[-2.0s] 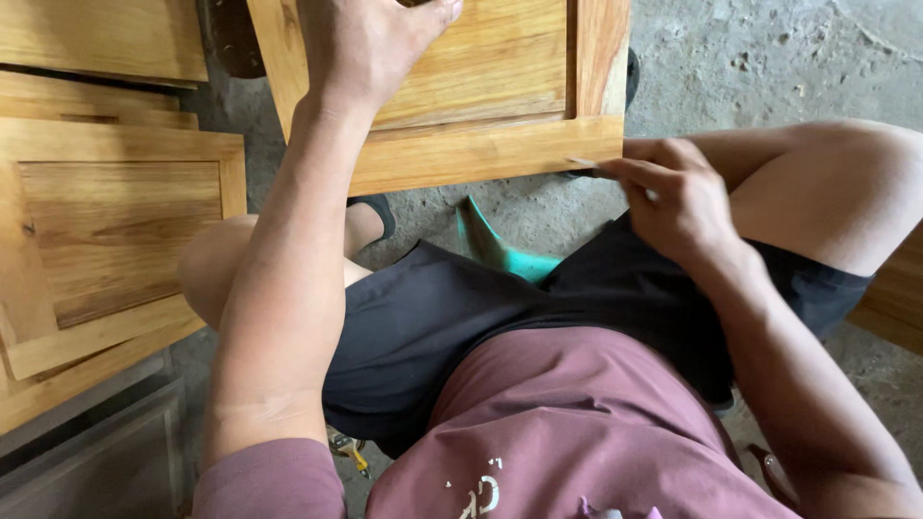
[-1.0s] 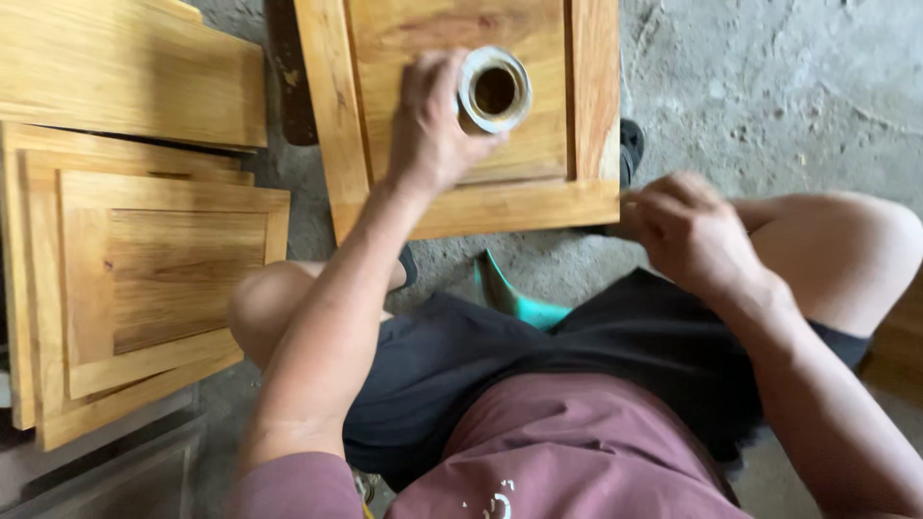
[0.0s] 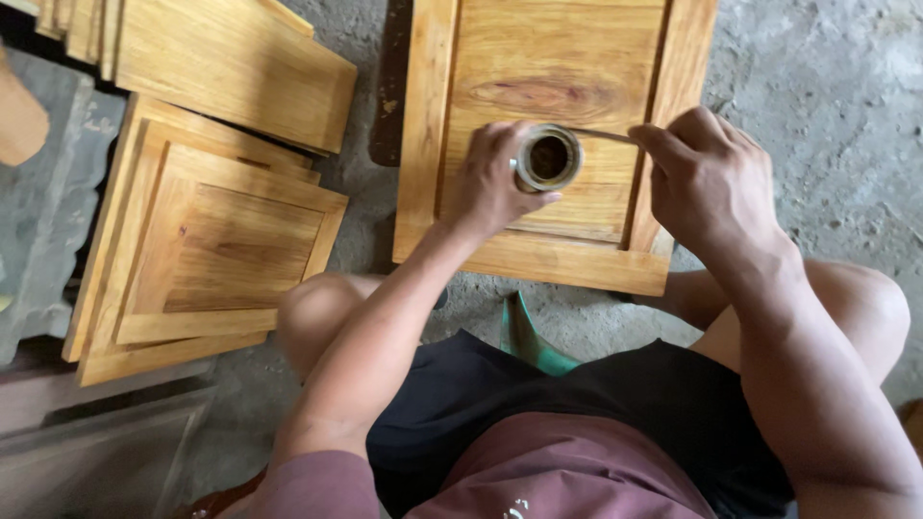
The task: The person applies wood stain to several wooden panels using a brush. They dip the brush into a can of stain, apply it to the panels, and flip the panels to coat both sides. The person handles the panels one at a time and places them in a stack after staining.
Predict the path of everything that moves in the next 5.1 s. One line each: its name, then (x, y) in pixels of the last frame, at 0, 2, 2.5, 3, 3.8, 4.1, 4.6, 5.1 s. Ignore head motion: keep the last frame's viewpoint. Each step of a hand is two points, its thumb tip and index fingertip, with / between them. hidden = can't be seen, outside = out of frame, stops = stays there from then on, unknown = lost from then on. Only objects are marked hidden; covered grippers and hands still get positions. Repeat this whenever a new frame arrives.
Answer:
wooden cabinet door panel: (551, 101) (551, 101) (551, 101) (499, 106) (497, 105) (464, 85) (443, 124) (556, 178)
thin metal putty knife: (613, 137) hidden (560, 66) (539, 53) (570, 59) (657, 96) (633, 201) (522, 306)
small open can of stain: (547, 159) hidden (481, 264) (493, 270) stops
left hand: (557, 199)/(527, 124) (502, 277)/(485, 255) (488, 261)/(475, 244) (450, 231)/(437, 214) (446, 223)/(435, 205) (391, 173)/(362, 139) (362, 219)/(344, 197) (457, 281)/(438, 266)

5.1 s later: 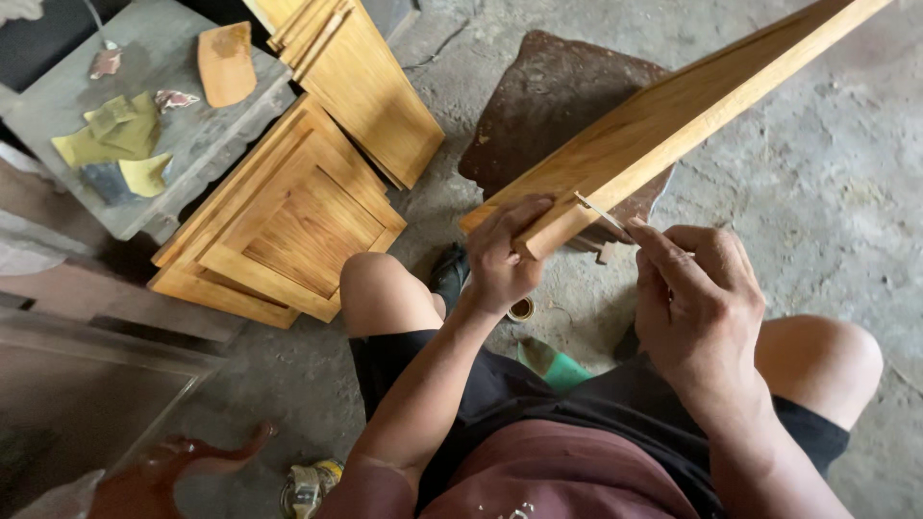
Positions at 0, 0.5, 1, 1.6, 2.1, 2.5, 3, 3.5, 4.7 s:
wooden cabinet door panel: (663, 123) (644, 147) (647, 152) (633, 136) (637, 141) (632, 147) (611, 139) (519, 107) (535, 150)
thin metal putty knife: (613, 222) (601, 246) (602, 261) (892, 152) (876, 98) (876, 120) (783, 159) (708, 189) hidden
left hand: (548, 223)/(541, 202) (561, 223)/(551, 203) (542, 222)/(536, 203) (546, 194)/(495, 163) (543, 200)/(492, 183) (543, 200)/(492, 180) (532, 186)/(477, 167) (443, 91)/(378, 63) (408, 112)/(409, 107)
right hand: (648, 259)/(637, 232) (635, 285)/(621, 246) (654, 287)/(648, 254) (897, 201)/(895, 182) (878, 145)/(878, 119) (869, 163)/(863, 144) (898, 149)/(880, 144) (726, 208)/(717, 195) (644, 230)/(639, 227)

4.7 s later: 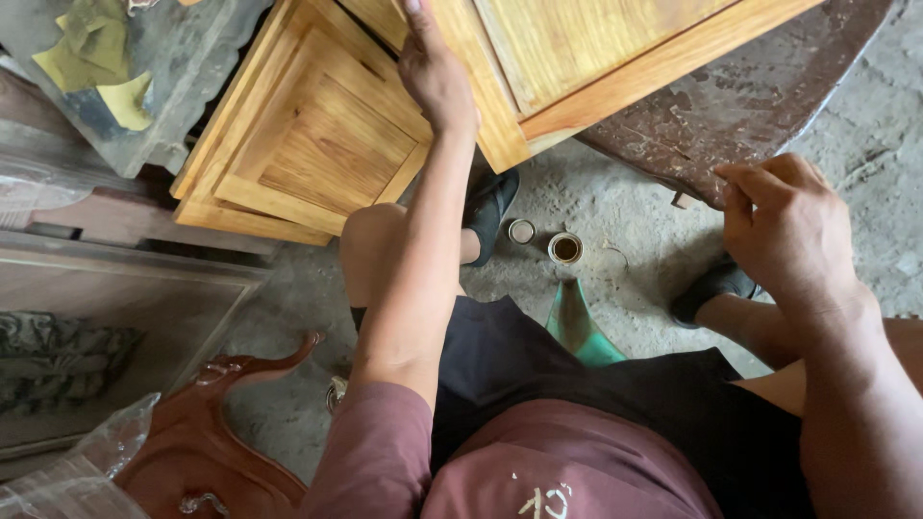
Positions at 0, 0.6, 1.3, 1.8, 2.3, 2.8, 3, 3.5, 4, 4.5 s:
wooden cabinet door panel: (598, 43) (640, 44) (632, 32) (639, 37) (643, 42) (637, 50) (637, 54) (642, 41) (629, 29) (630, 51)
thin metal putty knife: hidden (575, 105) (551, 77) (544, 108) (559, 113) (544, 158) (540, 164) (548, 177) (619, 127) (701, 188)
left hand: (414, 3)/outside (420, 17)/(441, 81) (409, 22)/(438, 82) (409, 27)/(443, 79) (411, 29)/(449, 68) (409, 31)/(445, 70) (409, 30)/(445, 73) (414, 19)/(447, 77) (431, 50)/(470, 87) (547, 125)/(494, 81)
right hand: (731, 186)/(724, 181) (606, 127)/(592, 108) (585, 103)/(564, 87) (584, 120)/(563, 106) (582, 122)/(562, 112) (580, 161)/(563, 159) (577, 166)/(552, 160) (573, 174)/(547, 172) (652, 140)/(632, 120) (734, 195)/(713, 185)

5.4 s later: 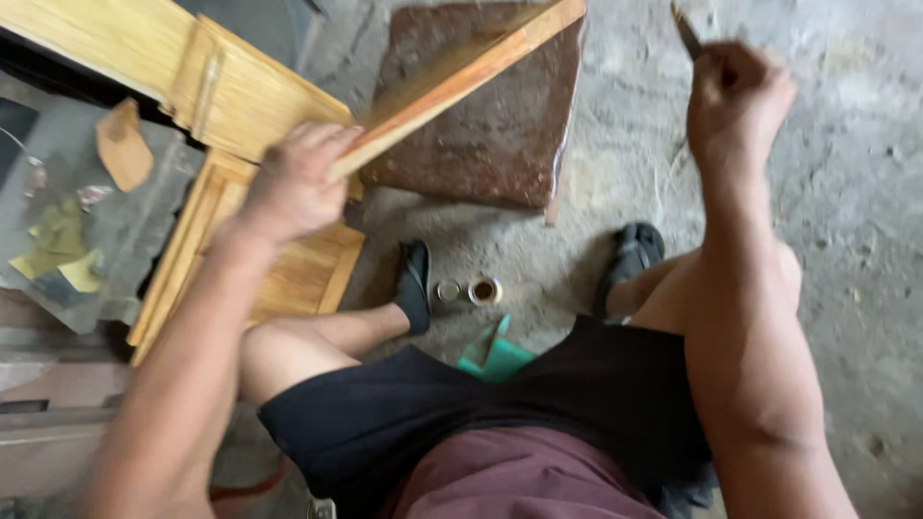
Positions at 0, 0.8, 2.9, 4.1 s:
wooden cabinet door panel: (447, 89) (416, 108) (420, 85) (393, 124)
thin metal putty knife: (688, 35) (659, 67) (721, 71) (506, 115)
left hand: (342, 179)/(356, 133) (415, 106)/(343, 101) (320, 33)/outside (310, 221)/(276, 216)
right hand: (710, 70)/(703, 55) (700, 99)/(682, 80) (723, 110)/(718, 102) (552, 130)/(531, 118)

